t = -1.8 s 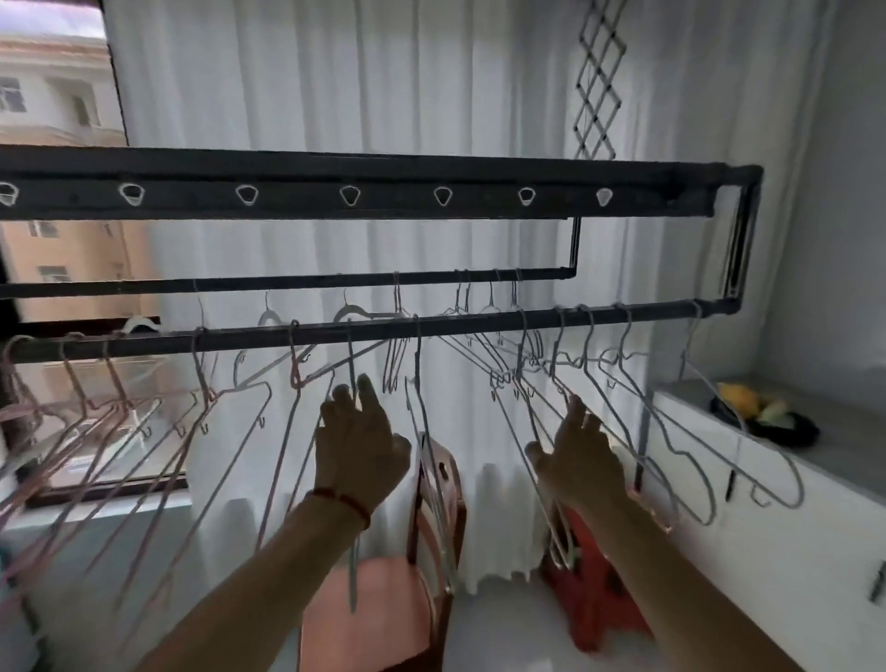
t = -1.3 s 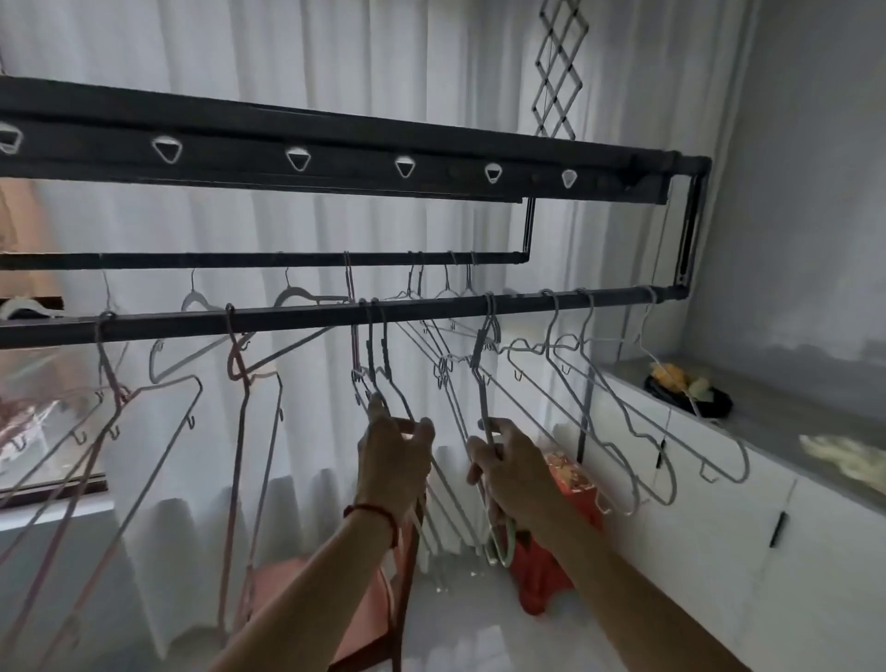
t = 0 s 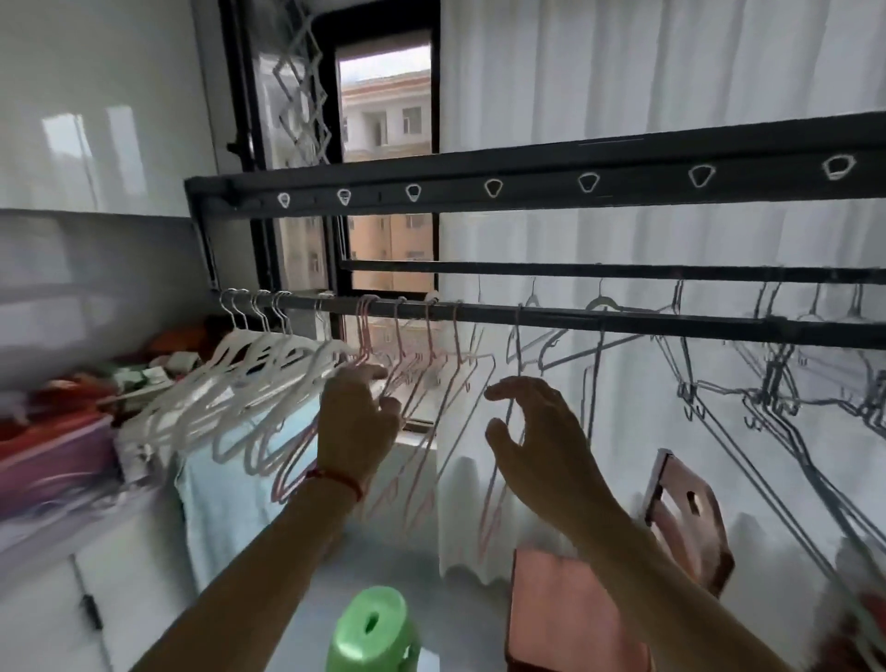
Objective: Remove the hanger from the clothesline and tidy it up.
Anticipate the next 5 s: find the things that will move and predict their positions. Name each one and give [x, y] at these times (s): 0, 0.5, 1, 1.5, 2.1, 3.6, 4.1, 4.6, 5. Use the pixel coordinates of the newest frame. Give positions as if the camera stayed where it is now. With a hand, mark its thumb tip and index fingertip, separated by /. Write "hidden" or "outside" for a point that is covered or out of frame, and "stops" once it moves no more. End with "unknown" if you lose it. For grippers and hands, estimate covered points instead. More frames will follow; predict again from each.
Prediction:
bunch of pink hangers: [381, 416] [394, 420] [582, 463] [653, 468] [587, 369] stops
pair of white hangers: hidden hidden [435, 324] [435, 324] [435, 324] [435, 324] [398, 330] [425, 315] [423, 357]
left hand: [392, 402]/[390, 374] [386, 371]/[389, 382] [575, 403]/[580, 410] [607, 385]/[608, 396] [386, 283]/[367, 304] unknown
right hand: [490, 419]/[484, 391] [479, 434]/[477, 404] [580, 392]/[583, 364] [608, 400]/[599, 382] [442, 406]/[449, 390] [377, 321]/[382, 343] [378, 319]/[383, 341] [406, 315]/[407, 333] [407, 381]/[415, 393]

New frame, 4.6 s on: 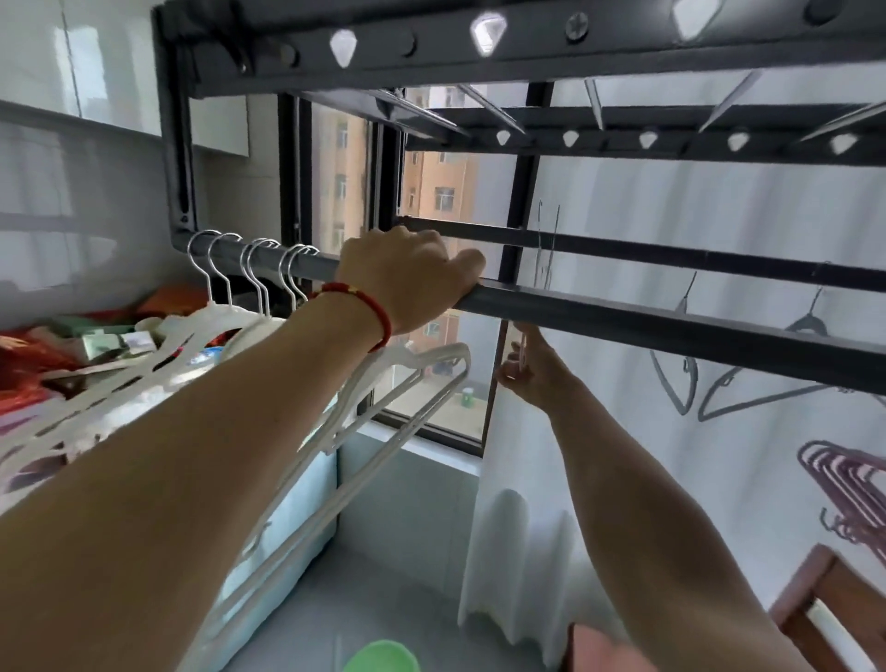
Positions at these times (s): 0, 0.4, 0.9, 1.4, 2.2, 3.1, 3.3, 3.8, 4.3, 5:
pair of white hangers: [533, 319] [535, 392] [527, 536] [529, 494] [420, 523] [398, 412] stops
white plastic hanger: [674, 363] [674, 363] [674, 363] [674, 363] [674, 363] [684, 369] [693, 365] [690, 325] [619, 432] outside
white plastic hanger: [782, 367] [782, 367] [782, 367] [782, 367] [782, 367] [790, 375] [797, 376] [799, 333] [674, 445] outside
left hand: [472, 250]/[430, 273] [479, 246]/[428, 289] [428, 283]/[431, 265] [374, 347]/[422, 254] [465, 357]/[478, 302] [762, 388]/[751, 407] [730, 381]/[735, 410] [714, 348]/[720, 369] [628, 470]/[632, 497] outside
right hand: [507, 315]/[496, 341] [508, 431]/[517, 453] outside outside [412, 556]/[387, 641] [744, 379]/[723, 402] [759, 384]/[746, 400] [806, 360]/[794, 390] [697, 479]/[684, 517] outside

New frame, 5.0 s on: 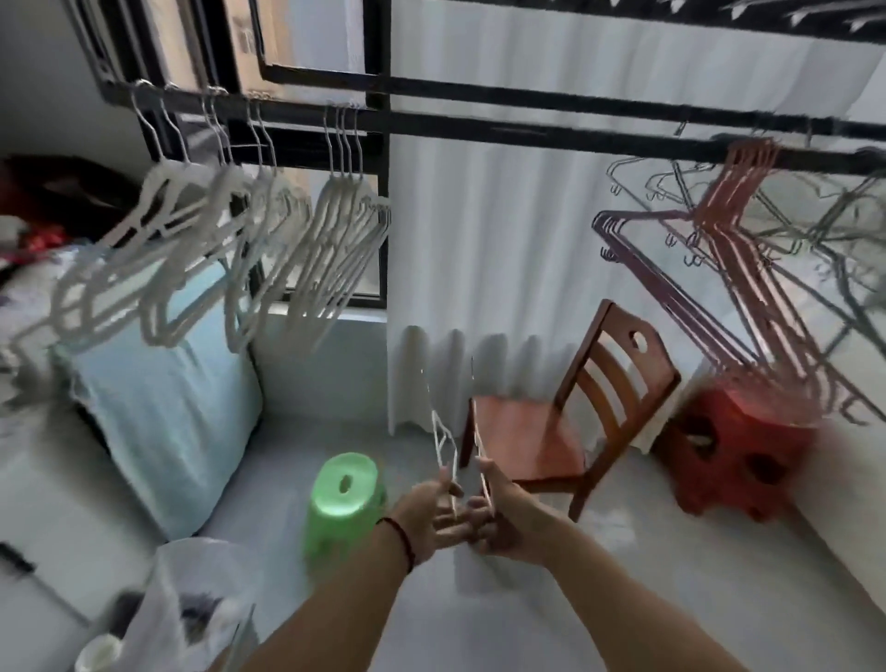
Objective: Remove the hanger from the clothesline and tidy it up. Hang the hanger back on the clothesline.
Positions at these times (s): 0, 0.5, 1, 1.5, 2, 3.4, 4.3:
white plastic hanger: [443, 450] [509, 528] [543, 576] [540, 538] [530, 417] [412, 259] [321, 212]
white plastic hanger: [480, 450] [545, 528] [576, 575] [570, 541] [546, 416] [449, 266] [340, 218]
left hand: [454, 476]/[461, 497] [550, 578]/[553, 600] [515, 580]/[529, 617] [436, 485]/[426, 535] [504, 492]/[498, 495] [479, 183]/[465, 157] [767, 272]/[776, 230]
right hand: [469, 457]/[466, 503] [527, 562]/[524, 652] [632, 585]/[649, 559] [642, 603]/[649, 599] [604, 449]/[599, 464] [471, 225]/[464, 243] [853, 281]/[847, 262]

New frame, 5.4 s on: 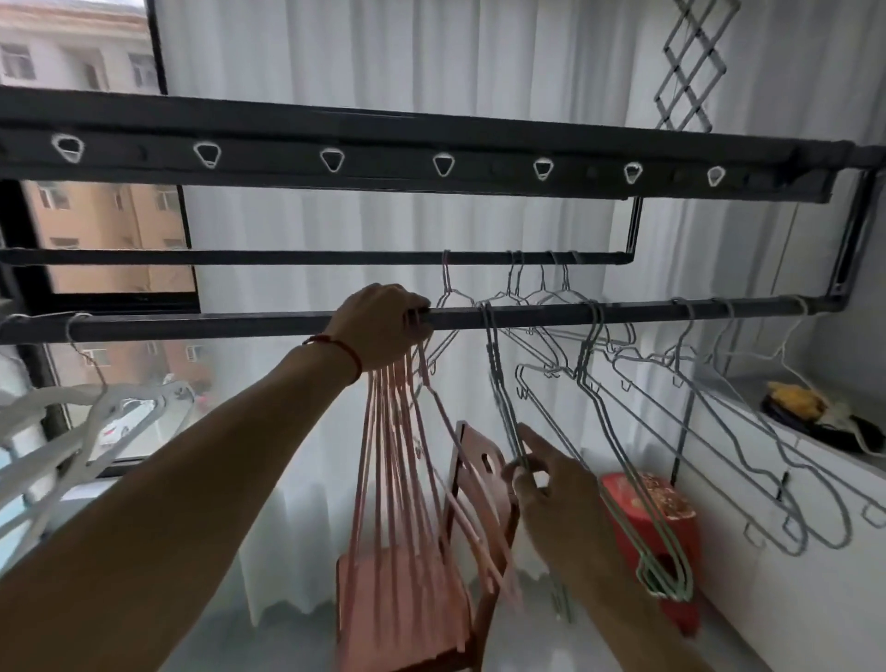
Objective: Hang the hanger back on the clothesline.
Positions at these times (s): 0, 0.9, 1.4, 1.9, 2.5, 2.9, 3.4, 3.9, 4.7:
bunch of pink hangers: [401, 464] [278, 471] [300, 458] [328, 457] [325, 457] [297, 467] [308, 463] [306, 492] [334, 505]
pair of pink hangers: [446, 312] [446, 312] [446, 312] [446, 312] [448, 328] [428, 304] [400, 364] [429, 462] [472, 432]
bunch of green wire hangers: [519, 443] [511, 395] stops
left hand: [426, 321]/[425, 313] [320, 335]/[322, 309] [334, 340]/[331, 313] [368, 337]/[365, 308] [374, 341]/[367, 309] [352, 342]/[349, 309] [354, 341]/[345, 295] [350, 346]/[336, 295] [365, 387]/[361, 304]
right hand: [523, 466]/[514, 417] [367, 390]/[361, 368] [420, 341]/[434, 329] [473, 364]/[509, 342] [437, 354]/[444, 365] [431, 349]/[436, 349] [397, 408]/[396, 422] [442, 558]/[443, 582] [473, 530]/[468, 558]

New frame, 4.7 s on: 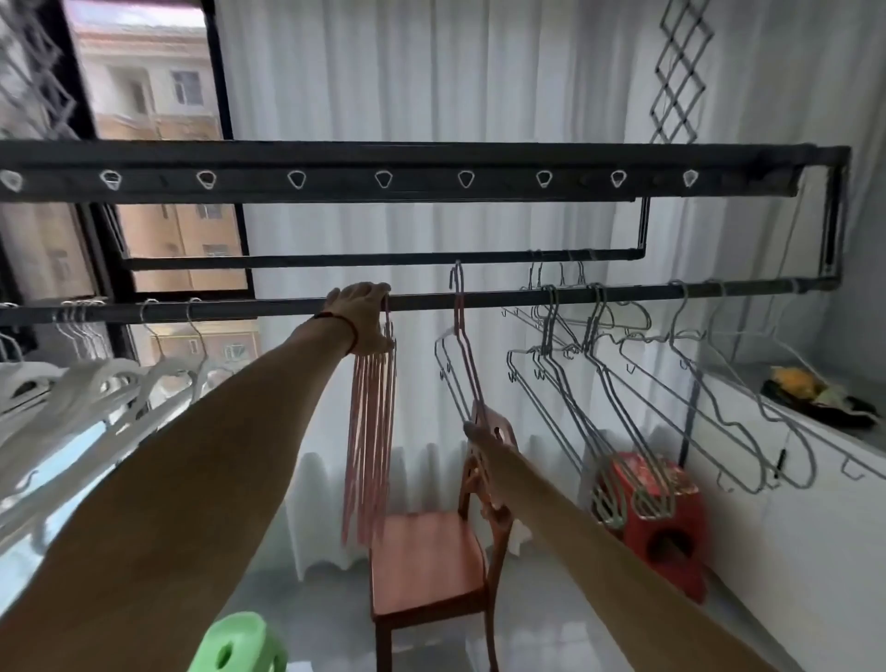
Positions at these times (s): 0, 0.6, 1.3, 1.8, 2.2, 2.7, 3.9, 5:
bunch of pink hangers: [370, 423] [367, 430] [356, 362] stops
pair of pink hangers: [461, 367] [462, 393] stops
bunch of green wire hangers: [565, 409] [565, 409] [468, 418] [449, 433] [416, 431] [436, 442] [460, 422] [494, 422]
pair of green wire hangers: [533, 305] [533, 305] [533, 305] [533, 305] [533, 305] [523, 304] [547, 369] [636, 346]
left hand: [391, 342]/[387, 286] [400, 296]/[383, 292] [519, 295]/[508, 271] [479, 303]/[479, 294] [470, 300]/[480, 300] [481, 300]/[493, 300] [490, 312]/[487, 286] [548, 331]/[532, 279]
right hand: [456, 417]/[457, 446] [559, 353]/[635, 337] [499, 389]/[494, 360] [529, 348]/[539, 352] [528, 308]/[531, 335] [513, 325]/[518, 336] [556, 412]/[563, 422] [678, 392]/[694, 417]

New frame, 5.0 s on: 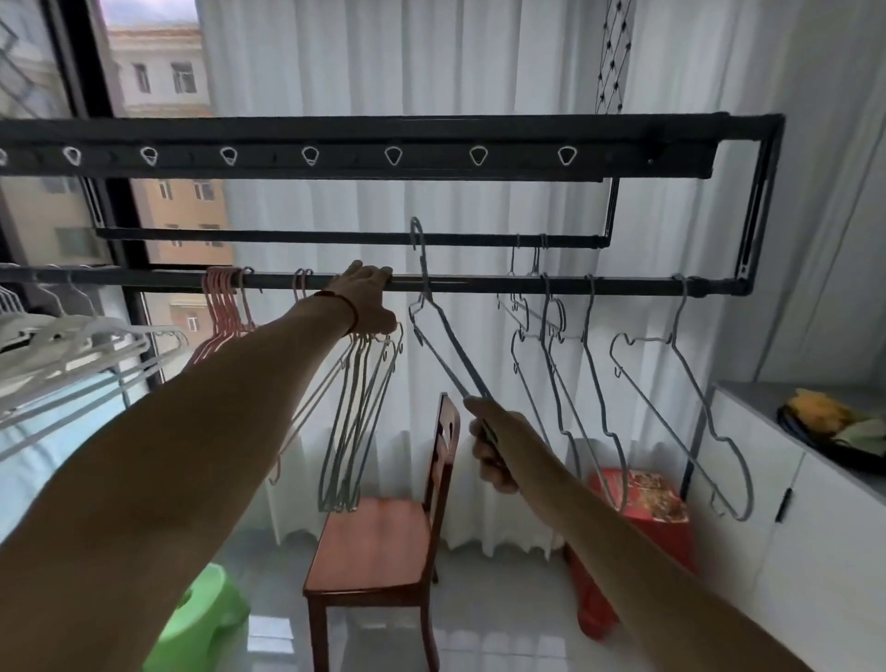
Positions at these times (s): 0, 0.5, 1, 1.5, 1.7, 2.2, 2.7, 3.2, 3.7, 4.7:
bunch of green wire hangers: [357, 416] [336, 410] [337, 421] [298, 353] stops
pair of green wire hangers: [446, 346] [413, 347] [413, 370] [413, 370] [413, 370] [413, 370] hidden hidden hidden hidden
gray wire hanger: [547, 395] [547, 395] [547, 395] [505, 406] [502, 399] [500, 372] stops
gray wire hanger: [588, 395] [588, 395] [588, 395] [552, 408] [550, 400] [537, 371] stops
gray wire hanger: [685, 409] [685, 409] [685, 409] [685, 409] [606, 353] [591, 363] stops
small bunch of gray hangers: [533, 302] [533, 302] [533, 302] [533, 302] [533, 302] [533, 302] [513, 287] [501, 275] [506, 292] [595, 498]
left hand: [387, 323]/[387, 265] [393, 297]/[377, 279] [390, 308]/[398, 274] [585, 258]/[575, 259] [605, 248]/[591, 270] [572, 264]/[567, 284] [565, 273]/[551, 281] [549, 266]/[559, 273] [543, 263]/[544, 270] [630, 351]/[623, 342]
right hand: [462, 404]/[478, 436] [414, 399]/[416, 441] [419, 423]/[430, 434] [644, 344]/[651, 306] [617, 342]/[615, 304] [589, 302]/[583, 304] [536, 280]/[534, 293] [527, 269]/[507, 286] [534, 278]/[519, 303] [652, 505]/[650, 525]

